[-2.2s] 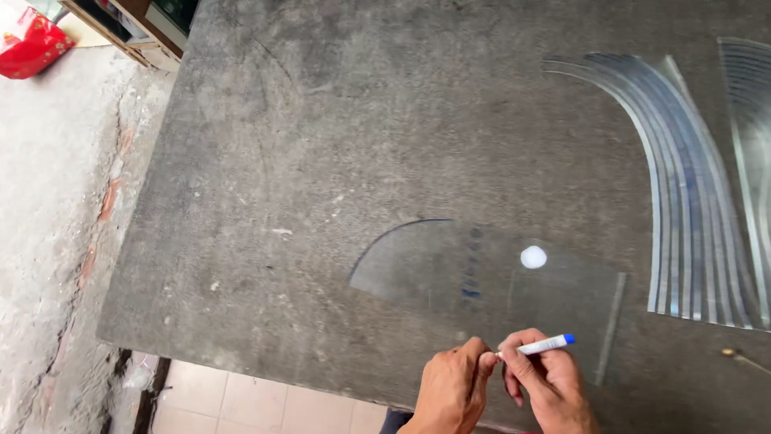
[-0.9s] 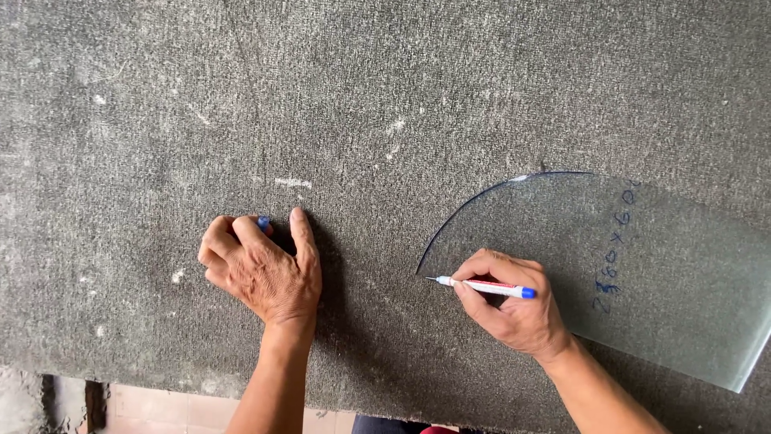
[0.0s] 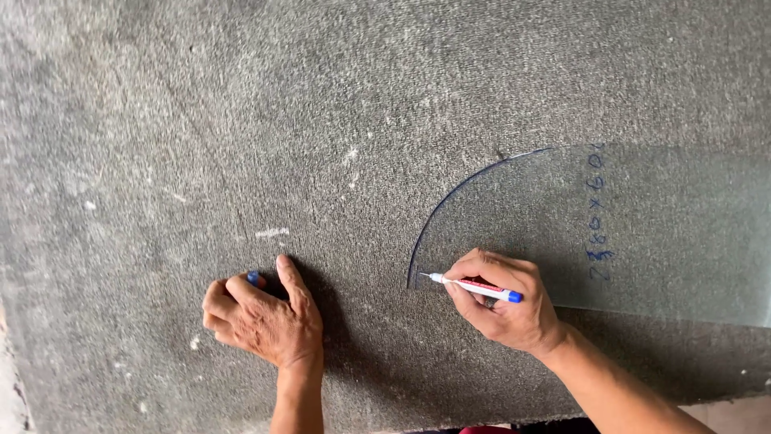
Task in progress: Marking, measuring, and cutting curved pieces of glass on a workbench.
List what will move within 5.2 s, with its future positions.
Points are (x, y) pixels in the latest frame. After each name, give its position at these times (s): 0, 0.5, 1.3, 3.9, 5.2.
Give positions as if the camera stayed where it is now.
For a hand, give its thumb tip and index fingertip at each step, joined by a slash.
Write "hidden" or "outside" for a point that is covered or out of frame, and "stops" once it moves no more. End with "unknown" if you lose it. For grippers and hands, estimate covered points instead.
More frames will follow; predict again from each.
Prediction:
white marker with blue end: (475, 288) (487, 277) (513, 247) (654, 198) outside
blue marker cap: (254, 278) (279, 274) (292, 271) hidden hidden
right hand: (449, 289)/(450, 285) (458, 280)/(460, 276) (481, 244)/(486, 239) (627, 183)/(630, 179) outside

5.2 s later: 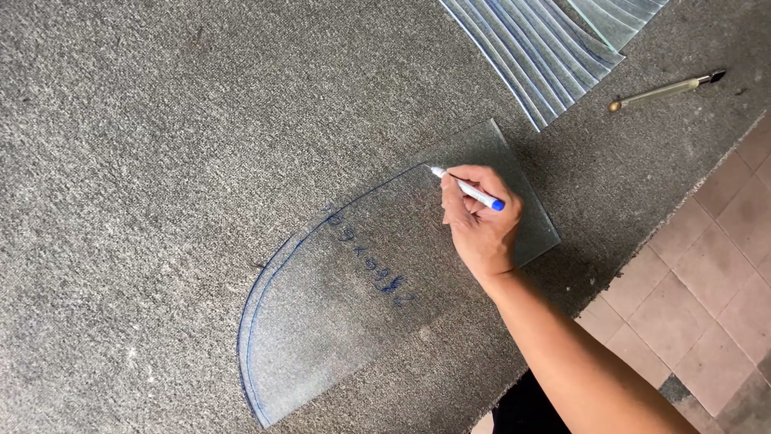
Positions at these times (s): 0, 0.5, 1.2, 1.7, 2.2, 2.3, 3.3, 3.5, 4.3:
white marker with blue end: (467, 188) (527, 161) (522, 228) (572, 200) (541, 166) (524, 170) (563, 55) (569, 46) (569, 46)
blue marker cap: hidden hidden (395, 302) (494, 241) hidden hidden hidden (588, 71) (588, 71)
curved glass piece with blue writing: (388, 263) (388, 263) (388, 263) (388, 263) (388, 263) (388, 263) (332, 298) (324, 304) (436, 263)
glass cutter with brass knob: (666, 90) (666, 90) (666, 90) (666, 90) (666, 90) (666, 90) (666, 90) (666, 90) (636, 83)
right hand: (445, 180)/(448, 174) (508, 149)/(513, 144) (549, 280)/(532, 277) (665, 237)/(645, 239) (570, 185)/(564, 196) (555, 190)/(550, 201) (595, 53)/(612, 42) (571, 125)/(570, 101) (589, 111)/(574, 135)

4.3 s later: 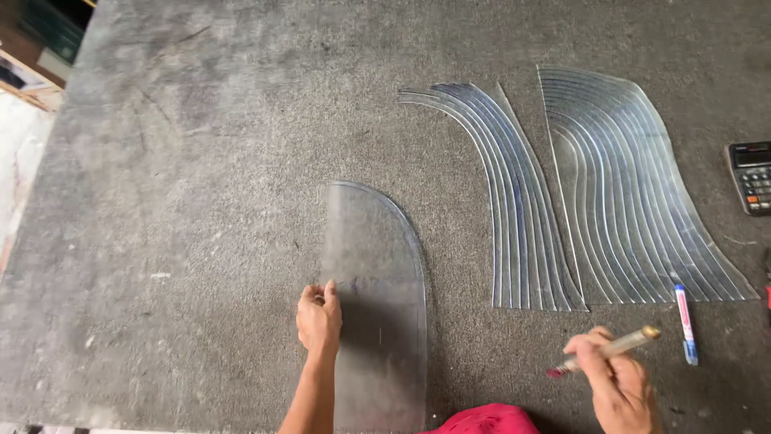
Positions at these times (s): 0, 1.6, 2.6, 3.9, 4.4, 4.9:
curved glass piece with blue writing: (377, 316) (386, 267) stops
glass cutter with brass knob: (606, 351) hidden outside hidden hidden hidden
left hand: (330, 282)/(328, 294) outside outside unknown

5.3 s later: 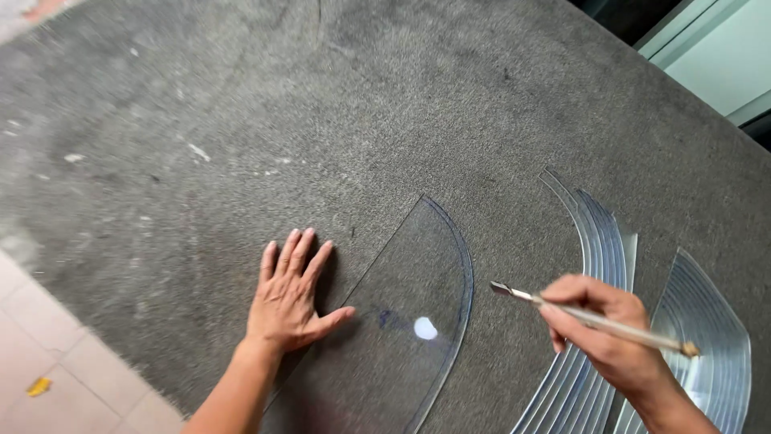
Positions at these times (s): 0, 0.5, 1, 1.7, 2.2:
glass cutter with brass knob: (593, 319) (508, 194) (493, 195) (491, 194) (487, 200)
right hand: (543, 311)/(540, 307) (473, 202)/(473, 197) (458, 201)/(464, 200) (457, 203)/(462, 201) (451, 202)/(461, 205)

